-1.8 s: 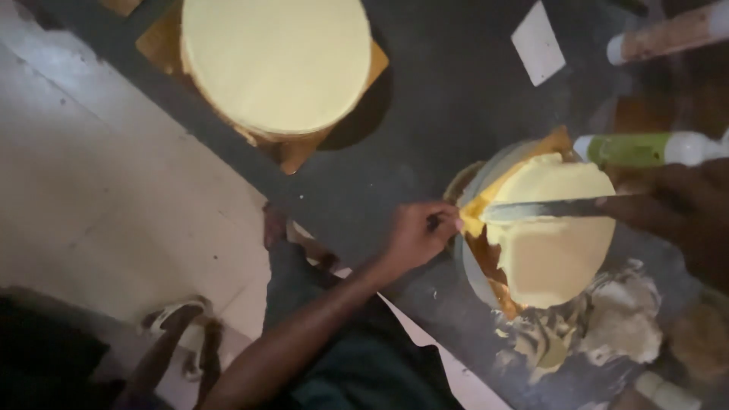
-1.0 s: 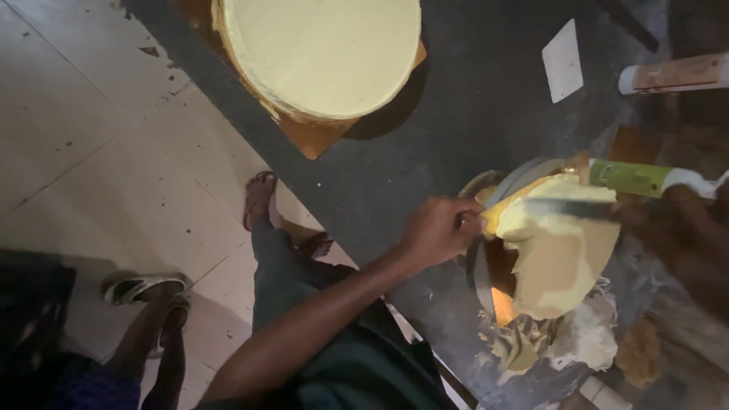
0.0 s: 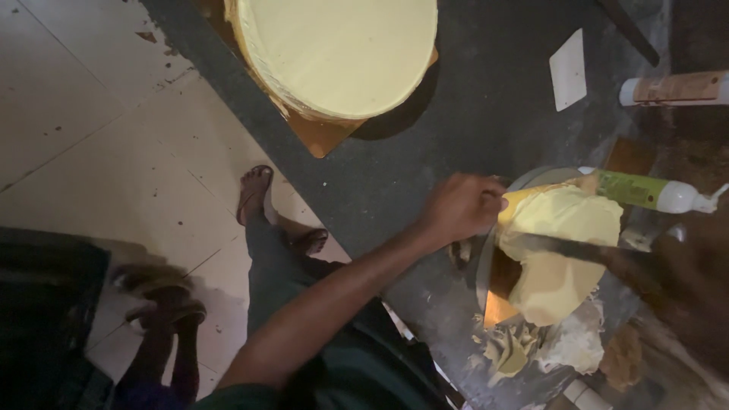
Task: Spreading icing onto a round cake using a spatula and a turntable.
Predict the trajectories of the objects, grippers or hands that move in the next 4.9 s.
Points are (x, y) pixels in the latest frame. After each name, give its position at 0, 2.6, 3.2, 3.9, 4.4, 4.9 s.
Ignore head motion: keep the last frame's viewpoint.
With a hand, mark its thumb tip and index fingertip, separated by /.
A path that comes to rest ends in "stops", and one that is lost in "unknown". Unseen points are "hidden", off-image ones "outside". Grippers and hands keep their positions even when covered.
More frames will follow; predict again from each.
long metal icing spatula: hidden (598, 353) outside (466, 398) (444, 404) (432, 398)
yellow iced cake on gold board: (558, 253) (580, 259) (530, 229) (518, 219) (501, 218) (511, 218)
round grey cake turntable: (533, 249) (545, 252) (558, 275) stops
left hand: (500, 203)/(502, 196) (478, 251)/(475, 238) (470, 249)/(450, 238) (456, 247)/(439, 238) (442, 236)/(425, 232) (450, 236)/(438, 229)

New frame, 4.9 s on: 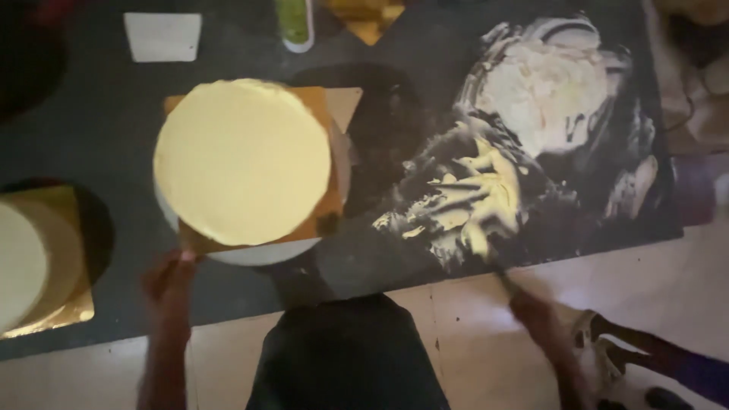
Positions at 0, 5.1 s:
yellow iced cake on gold board: (243, 162) (211, 169)
round grey cake turntable: (252, 180) (261, 161)
left hand: (187, 260)/(194, 258) (149, 211)/(158, 200)

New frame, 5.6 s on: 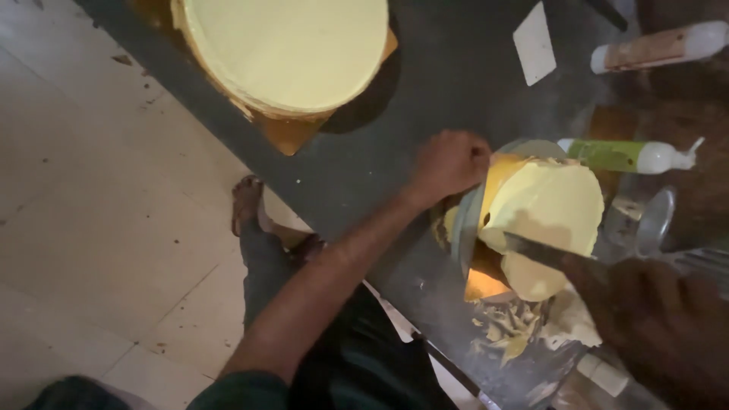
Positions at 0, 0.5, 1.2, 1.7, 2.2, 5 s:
long metal icing spatula: (547, 255) (500, 339) outside (477, 401) (465, 377) hidden
yellow iced cake on gold board: (544, 228) (555, 247) (571, 249) (576, 258) (561, 246) (564, 236)
round grey cake turntable: (516, 221) (506, 225) (506, 225) (506, 225) (506, 225) (528, 229)
left hand: (482, 159)/(487, 155) (437, 243)/(432, 228) (452, 287)/(438, 285) (460, 295)/(442, 287) (448, 287)/(430, 277) (469, 288)/(472, 282)
right hand: (605, 307)/(572, 253) outside/(614, 389) outside/(499, 405) outside/(469, 398) outside/(461, 394) unknown

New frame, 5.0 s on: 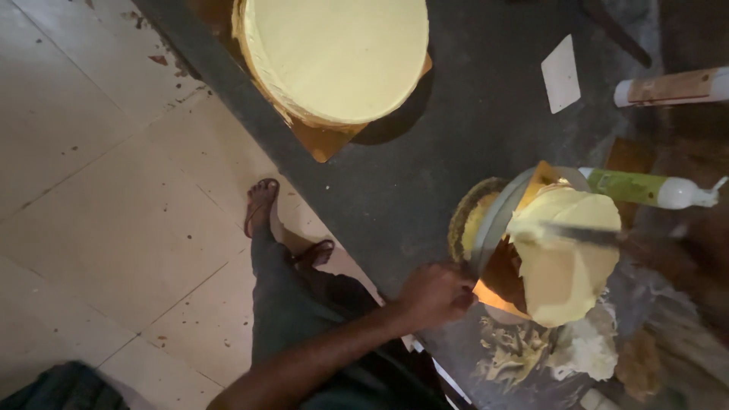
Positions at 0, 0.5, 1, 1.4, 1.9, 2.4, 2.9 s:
long metal icing spatula: hidden hidden (593, 222) (580, 244) (584, 237) (587, 232) (572, 256)
left hand: (468, 300)/(471, 294) (473, 296)/(471, 287) (464, 291)/(473, 280) (464, 285)/(471, 277) (466, 268)/(474, 263) (468, 254)/(474, 256) (471, 251)/(471, 250)

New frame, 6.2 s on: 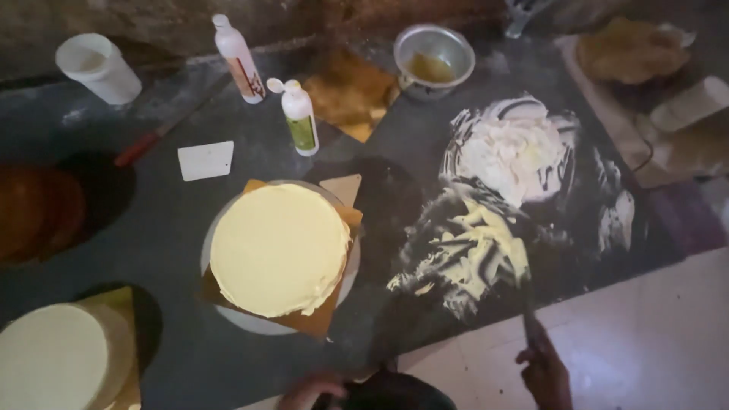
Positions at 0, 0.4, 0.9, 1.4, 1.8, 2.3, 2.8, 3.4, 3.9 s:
long metal icing spatula: (527, 305) (449, 308) (513, 290) (436, 341) (502, 296) (500, 341) (523, 300) (409, 224) (260, 211)
yellow iced cake on gold board: (279, 249) (279, 249) (279, 249) (279, 249) (287, 245) (278, 247) (271, 248) (269, 242) (264, 236)
round grey cake turntable: (281, 257) (281, 257) (281, 257) (281, 257) (281, 257) (279, 255) (274, 256) (266, 253) (259, 246)
left hand: (312, 398)/(315, 392) (233, 340)/(216, 337) (212, 322)/(219, 308) (217, 321)/(219, 308) (217, 321)/(222, 313) (228, 323)/(240, 327) (234, 327)/(244, 321) (259, 327)/(262, 315) (246, 315)/(232, 297)
right hand: (525, 355)/(530, 329) (470, 358)/(469, 331) (514, 313)/(511, 300) (464, 383)/(458, 364) (510, 348)/(507, 317) (539, 383)/(529, 375) (552, 332)/(545, 321) (439, 258)/(432, 246) (268, 176)/(255, 183)

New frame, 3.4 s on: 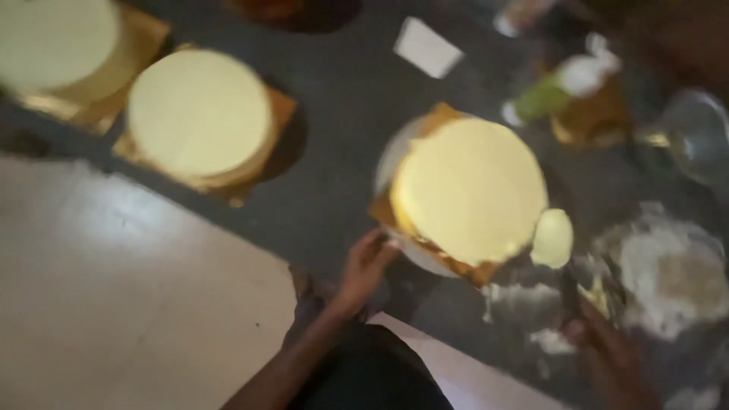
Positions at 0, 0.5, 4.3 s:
long metal icing spatula: (567, 279) (478, 157) (441, 196)
yellow iced cake on gold board: (469, 191) (474, 183) (485, 192)
round grey cake turntable: (452, 195) (451, 183) (468, 193)
left hand: (393, 244)/(394, 233) (399, 228)/(389, 199) (398, 184)/(398, 162)
right hand: (572, 332)/(568, 314) (535, 140)/(512, 133) (510, 207)/(456, 189)

